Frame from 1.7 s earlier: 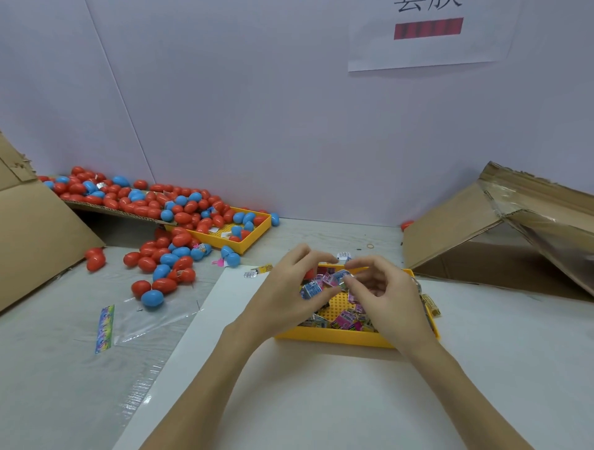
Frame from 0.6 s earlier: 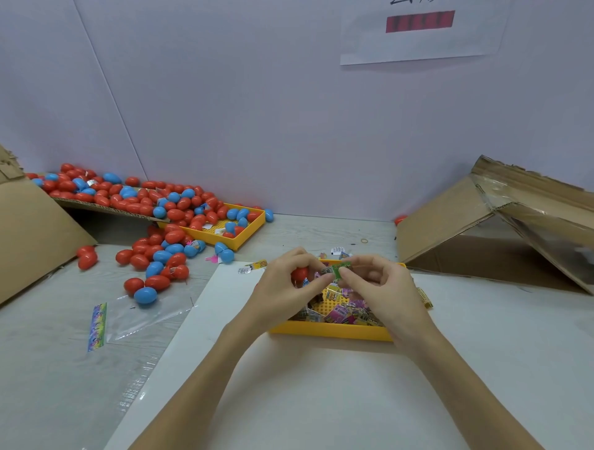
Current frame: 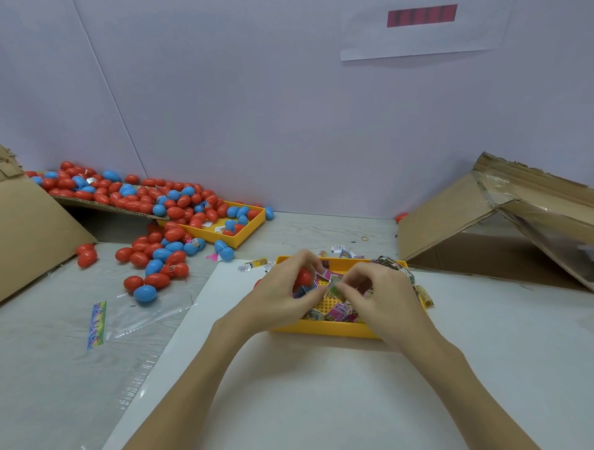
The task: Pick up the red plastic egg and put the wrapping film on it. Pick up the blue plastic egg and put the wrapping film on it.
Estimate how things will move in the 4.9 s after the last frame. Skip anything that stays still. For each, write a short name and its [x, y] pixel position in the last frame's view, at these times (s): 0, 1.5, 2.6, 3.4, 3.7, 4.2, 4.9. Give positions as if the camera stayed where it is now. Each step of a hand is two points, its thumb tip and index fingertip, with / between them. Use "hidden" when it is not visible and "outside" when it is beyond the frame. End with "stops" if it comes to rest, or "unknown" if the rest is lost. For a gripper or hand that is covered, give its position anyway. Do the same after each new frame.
red plastic egg: [303, 278] [323, 266] [327, 258] [332, 266] [331, 269] [592, 202] hidden
green printed wrapping film: [335, 288] [338, 264] [340, 261] [334, 269] [330, 266] [585, 205] hidden
left hand: [325, 285]/[324, 271] [322, 261]/[329, 247] [331, 272]/[328, 240] [320, 257]/[328, 240] [318, 251]/[328, 235] [278, 233]/[289, 237] [195, 251]/[182, 245]
right hand: [336, 282]/[340, 290] [336, 270]/[340, 262] [339, 266]/[330, 262] [338, 257]/[314, 267] [333, 259]/[313, 272] [463, 195]/[413, 191] [360, 247]/[333, 264]

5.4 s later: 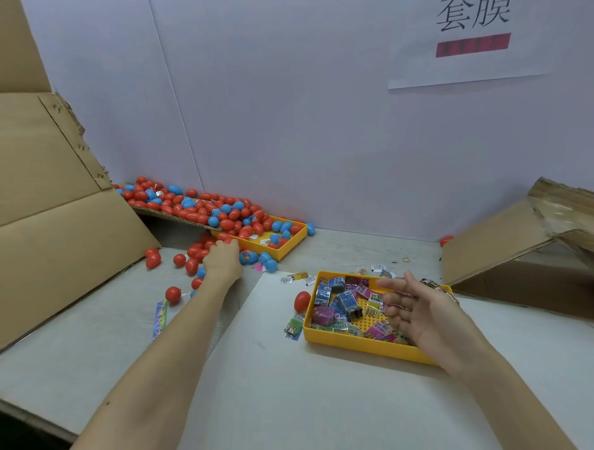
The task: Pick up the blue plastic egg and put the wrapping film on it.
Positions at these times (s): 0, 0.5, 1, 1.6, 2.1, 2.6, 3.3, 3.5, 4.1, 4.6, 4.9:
blue plastic egg: hidden [324, 249] [349, 266] [340, 286] [346, 297] [341, 295] [349, 295] [354, 286] [356, 299] [362, 291] [371, 292]
yellow printed wrapping film: hidden hidden hidden [378, 294] [380, 291] [375, 288] [388, 298] [389, 298] [385, 299] [400, 284] [391, 291]
left hand: [235, 261]/[232, 248] [329, 250]/[325, 239] [350, 263]/[354, 253] [376, 284]/[360, 283] [381, 298]/[378, 281] [366, 288]/[365, 286] [369, 292]/[362, 271] [368, 288]/[366, 275] [382, 300]/[378, 300] [380, 296]/[385, 276] [379, 302]/[379, 282]
right hand: [401, 271]/[372, 286] [400, 276]/[381, 277] [384, 293]/[373, 285] [388, 298]/[381, 294] [384, 291]/[378, 278] [397, 282]/[385, 276] [398, 285]/[393, 286] [400, 282]/[397, 283] [388, 285]/[386, 290] [403, 282]/[402, 278] [397, 283]/[390, 291]

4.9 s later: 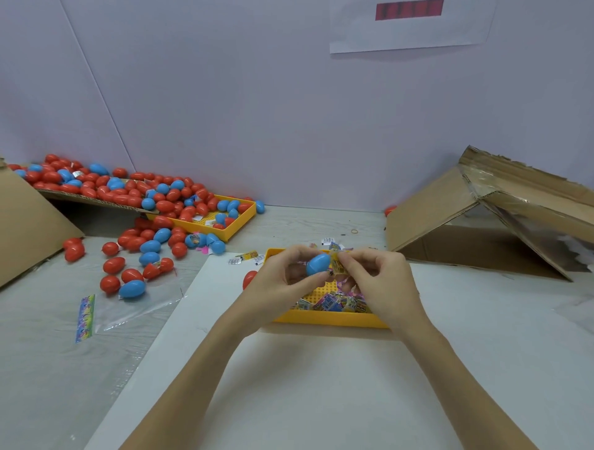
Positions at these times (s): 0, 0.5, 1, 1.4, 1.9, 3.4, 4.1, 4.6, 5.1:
blue plastic egg: [318, 264] [319, 266] [318, 266] [306, 269] [298, 269] [322, 259] stops
yellow printed wrapping film: [338, 262] [337, 263] [337, 261] [333, 259] [325, 265] [337, 261] stops
left hand: [326, 273]/[326, 254] [319, 266]/[322, 237] [320, 267]/[324, 245] [304, 253]/[324, 261] [320, 261]/[319, 264] [328, 262]/[325, 243] stops
right hand: [343, 254]/[337, 262] [342, 257]/[339, 262] [345, 254]/[340, 263] [343, 256]/[336, 258] [334, 257]/[332, 262] [343, 252]/[339, 251] [344, 249]/[345, 244] [344, 249]/[344, 246] [339, 252]/[338, 248]

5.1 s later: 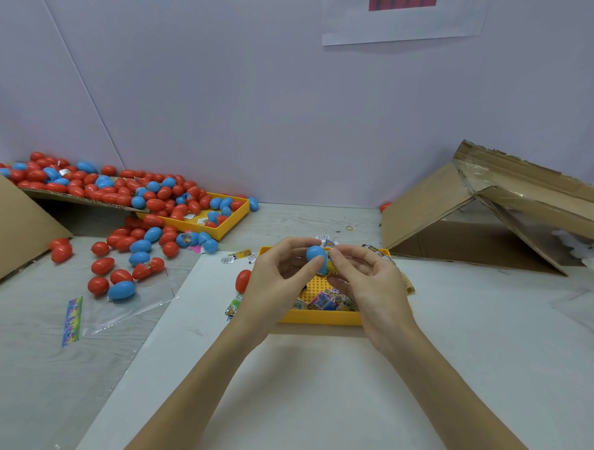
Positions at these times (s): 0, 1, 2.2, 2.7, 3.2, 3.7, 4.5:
yellow printed wrapping film: [330, 261] [332, 260] [327, 255] [314, 249] [310, 262] [318, 254] [321, 249]
left hand: [322, 257]/[320, 241] [321, 265]/[323, 235] [315, 253]/[320, 235] [321, 261]/[315, 234] [320, 268]/[311, 251] [321, 266]/[314, 239] [320, 262]/[313, 234]
right hand: [333, 250]/[332, 246] [331, 249]/[317, 257] [330, 243]/[307, 261] [325, 243]/[293, 260] [315, 257]/[294, 262] [322, 247]/[297, 261] [328, 241]/[302, 254]

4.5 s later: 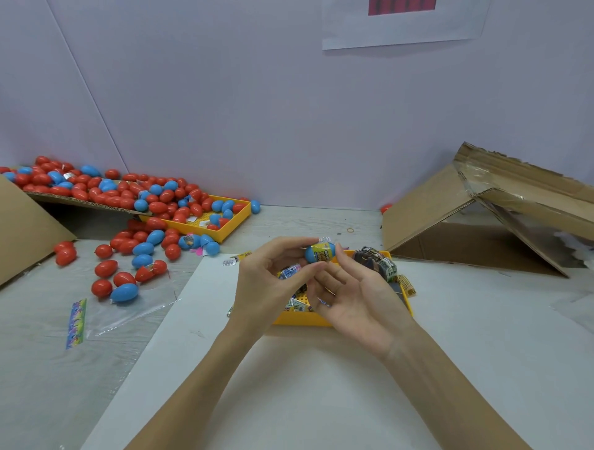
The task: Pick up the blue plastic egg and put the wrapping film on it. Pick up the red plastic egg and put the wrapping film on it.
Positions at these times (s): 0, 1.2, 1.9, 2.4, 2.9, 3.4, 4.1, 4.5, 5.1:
blue plastic egg: [320, 252] [311, 256] [542, 180] hidden hidden hidden hidden hidden hidden
yellow printed wrapping film: [322, 251] [314, 262] [537, 182] hidden hidden hidden hidden hidden hidden
red plastic egg: hidden hidden hidden hidden hidden [275, 247] [279, 251] [282, 252] [286, 253]
pink printed wrapping film: hidden hidden hidden hidden hidden [314, 269] [304, 265] [319, 269] [334, 268]
left hand: [321, 265]/[314, 237] [306, 251]/[317, 233] [283, 239]/[298, 245] [191, 234]/[181, 226] [181, 236]/[176, 227] [283, 240]/[289, 229] [299, 268]/[300, 258] [306, 277]/[304, 268] [309, 262]/[305, 234]
right hand: [328, 244]/[303, 257] [318, 255]/[306, 260] [409, 193]/[388, 195] [341, 250]/[325, 260] [344, 255]/[329, 263] [315, 271]/[312, 285] [322, 266]/[307, 263] [331, 258]/[325, 249] [334, 254]/[332, 259]

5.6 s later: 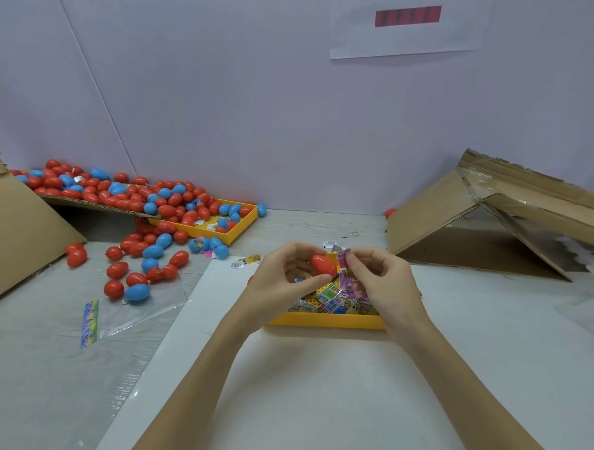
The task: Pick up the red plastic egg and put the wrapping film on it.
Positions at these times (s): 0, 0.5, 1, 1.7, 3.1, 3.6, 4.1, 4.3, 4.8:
red plastic egg: [323, 266] [325, 266] [321, 262] [321, 261] [332, 256] [330, 259] [321, 261] [323, 260] [327, 255]
pink printed wrapping film: [344, 263] [346, 263] [338, 261] [330, 251] [339, 262] [334, 259] [326, 261] [325, 260] [327, 255]
left hand: [330, 275]/[325, 249] [319, 255]/[333, 255] [325, 262]/[330, 250] [330, 263]/[322, 256] [327, 263]/[325, 237] [330, 261]/[331, 243] [333, 269]/[327, 245] [330, 270]/[327, 243] [332, 271]/[321, 229]
right hand: [348, 253]/[342, 253] [350, 246]/[344, 261] [344, 249]/[338, 259] [340, 253]/[338, 245] [338, 249]/[320, 257] [343, 245]/[324, 261] [330, 255]/[307, 264] [334, 256]/[322, 262] [338, 250]/[326, 259]

